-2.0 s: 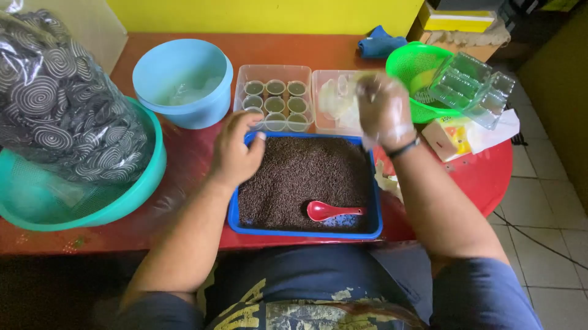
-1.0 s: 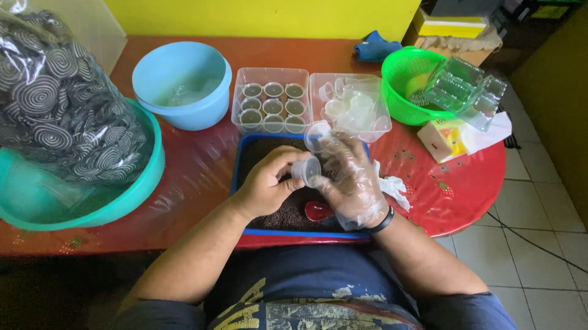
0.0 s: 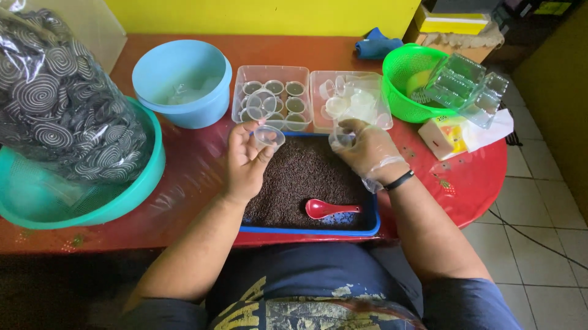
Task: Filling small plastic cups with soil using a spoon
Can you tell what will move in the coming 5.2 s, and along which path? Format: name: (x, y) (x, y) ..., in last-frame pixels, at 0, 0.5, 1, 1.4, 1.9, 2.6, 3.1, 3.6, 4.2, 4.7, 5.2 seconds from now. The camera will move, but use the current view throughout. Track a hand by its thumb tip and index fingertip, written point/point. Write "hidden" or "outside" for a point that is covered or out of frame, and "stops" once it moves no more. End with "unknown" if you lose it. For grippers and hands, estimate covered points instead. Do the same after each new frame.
small clear plastic cup with hinged lid: (267, 138) (267, 138) (277, 143) (298, 170) (302, 183) (302, 191) (298, 178) (294, 177) (289, 176) (296, 184) (290, 179)
small clear plastic cup: (342, 139) (356, 147) stops
crumpled white tissue: (389, 181) (385, 180) (383, 179) (374, 170) (310, 182) (308, 195) (308, 193) (346, 196) (392, 174) stops
left hand: (271, 146)/(257, 125) (269, 145)/(255, 126) (280, 153)/(266, 131) (302, 184)/(292, 153) (305, 190)/(298, 163) (306, 195)/(304, 172) (297, 183)/(299, 164) (285, 181)/(290, 160) (295, 193)/(278, 179) (301, 198)/(291, 166) (295, 193)/(283, 161)
right hand: (331, 147)/(340, 128) (352, 153)/(356, 146) (382, 192)/(378, 179) (367, 167)/(375, 161) (300, 195)/(306, 202) (298, 205)/(294, 195) (314, 189)/(307, 190) (350, 196)/(341, 186) (416, 179)/(408, 152) (350, 214)/(356, 211) (348, 206)/(355, 207)

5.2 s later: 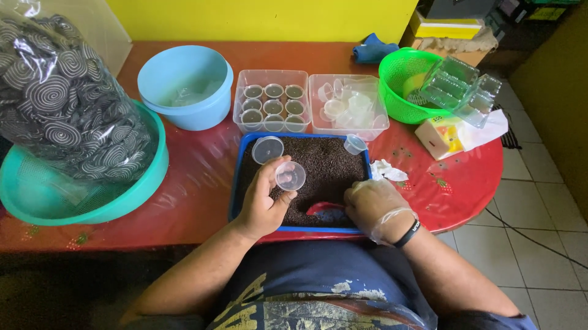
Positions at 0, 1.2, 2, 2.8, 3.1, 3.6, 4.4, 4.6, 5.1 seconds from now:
small clear plastic cup with hinged lid: (289, 176) (289, 179) (294, 187) (289, 181) (290, 180) (297, 188) (289, 182) stops
red plastic spoon: (326, 207) (319, 199) (322, 179) (315, 199) (317, 196) (328, 181) (314, 209) (311, 209) (321, 192)
left hand: (294, 190)/(282, 159) (293, 190)/(288, 168) (298, 197)/(292, 177) (293, 192)/(288, 172) (294, 192)/(288, 171) (303, 199)/(295, 175) (292, 192)/(287, 173) stops
right hand: (346, 203)/(353, 205) (325, 186)/(322, 184) (336, 173)/(336, 177) (314, 188)/(316, 188) (322, 178)/(322, 179) (346, 174)/(342, 172) (314, 190)/(316, 193) (313, 191)/(314, 194) (334, 176)/(332, 174)

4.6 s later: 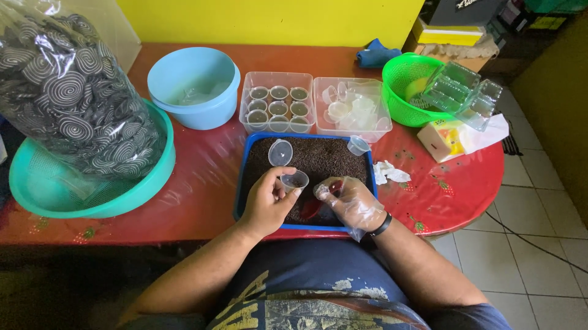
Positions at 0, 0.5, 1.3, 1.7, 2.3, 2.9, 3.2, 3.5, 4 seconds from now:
red plastic spoon: (317, 204) (327, 187) (323, 197) (324, 193) (327, 180) (326, 193) (327, 187) (334, 177) (339, 173)
right hand: (317, 190)/(318, 193) (338, 176)/(336, 174) (326, 180)/(326, 183) (328, 177)/(329, 180) (343, 179)/(336, 178) (329, 177)/(329, 181) (332, 172)/(331, 175) (348, 163)/(344, 166) (355, 167)/(350, 166)

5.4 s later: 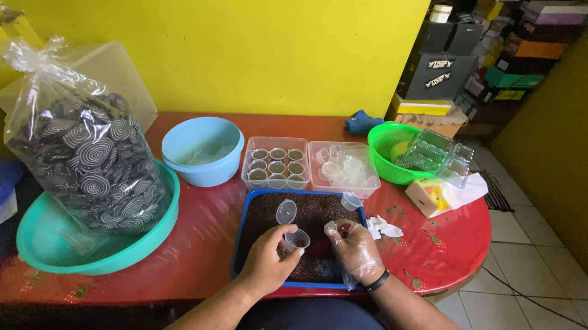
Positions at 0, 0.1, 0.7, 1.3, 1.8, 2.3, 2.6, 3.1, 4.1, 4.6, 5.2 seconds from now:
red plastic spoon: (324, 245) (325, 246) (329, 228) (329, 226) (319, 252) (324, 239) (326, 230) (323, 247) (327, 232) (325, 243) (317, 251)
right hand: (328, 227)/(327, 231) (327, 229)/(326, 233) (341, 219)/(339, 220) (343, 229)/(341, 229) (325, 237)/(325, 238) (334, 225)/(330, 227) (344, 228)/(340, 230) (330, 226)/(329, 230) (344, 228)/(340, 228) (339, 225)/(335, 227) (320, 236)/(319, 236)

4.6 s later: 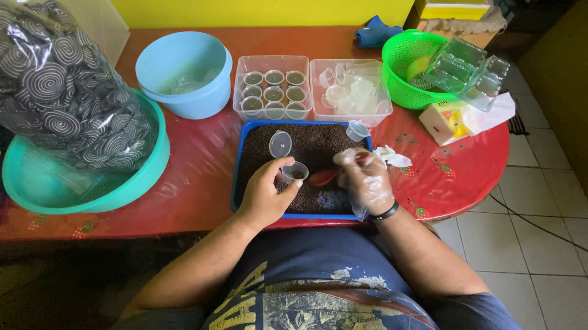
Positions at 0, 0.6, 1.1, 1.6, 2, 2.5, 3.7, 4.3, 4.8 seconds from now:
red plastic spoon: (328, 175) (319, 183) (328, 164) (325, 180) (322, 180) (329, 162) (327, 174) (331, 165) (333, 172)
right hand: (343, 156)/(340, 158) (323, 168)/(321, 168) (346, 159)/(343, 157) (334, 158)/(332, 163) (329, 164)/(326, 167) (346, 156)/(342, 156) (338, 157)/(335, 161) (349, 164)/(345, 161) (346, 157)/(344, 158)

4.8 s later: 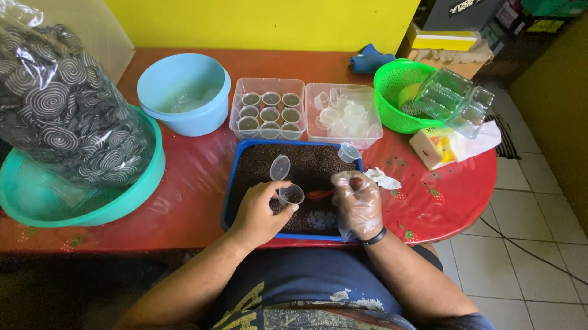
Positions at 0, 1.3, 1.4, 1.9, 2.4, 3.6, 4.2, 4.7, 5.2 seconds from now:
red plastic spoon: (324, 192) (327, 180) (324, 192) (323, 195) (317, 190) (318, 190) (321, 200) (325, 186) (323, 190)
right hand: (336, 178)/(335, 179) (345, 178)/(340, 178) (336, 177)/(334, 179) (330, 178)/(327, 180) (330, 191)/(332, 192) (334, 189)/(333, 189) (325, 179)/(326, 183) (342, 174)/(340, 177) (336, 178)/(335, 178)

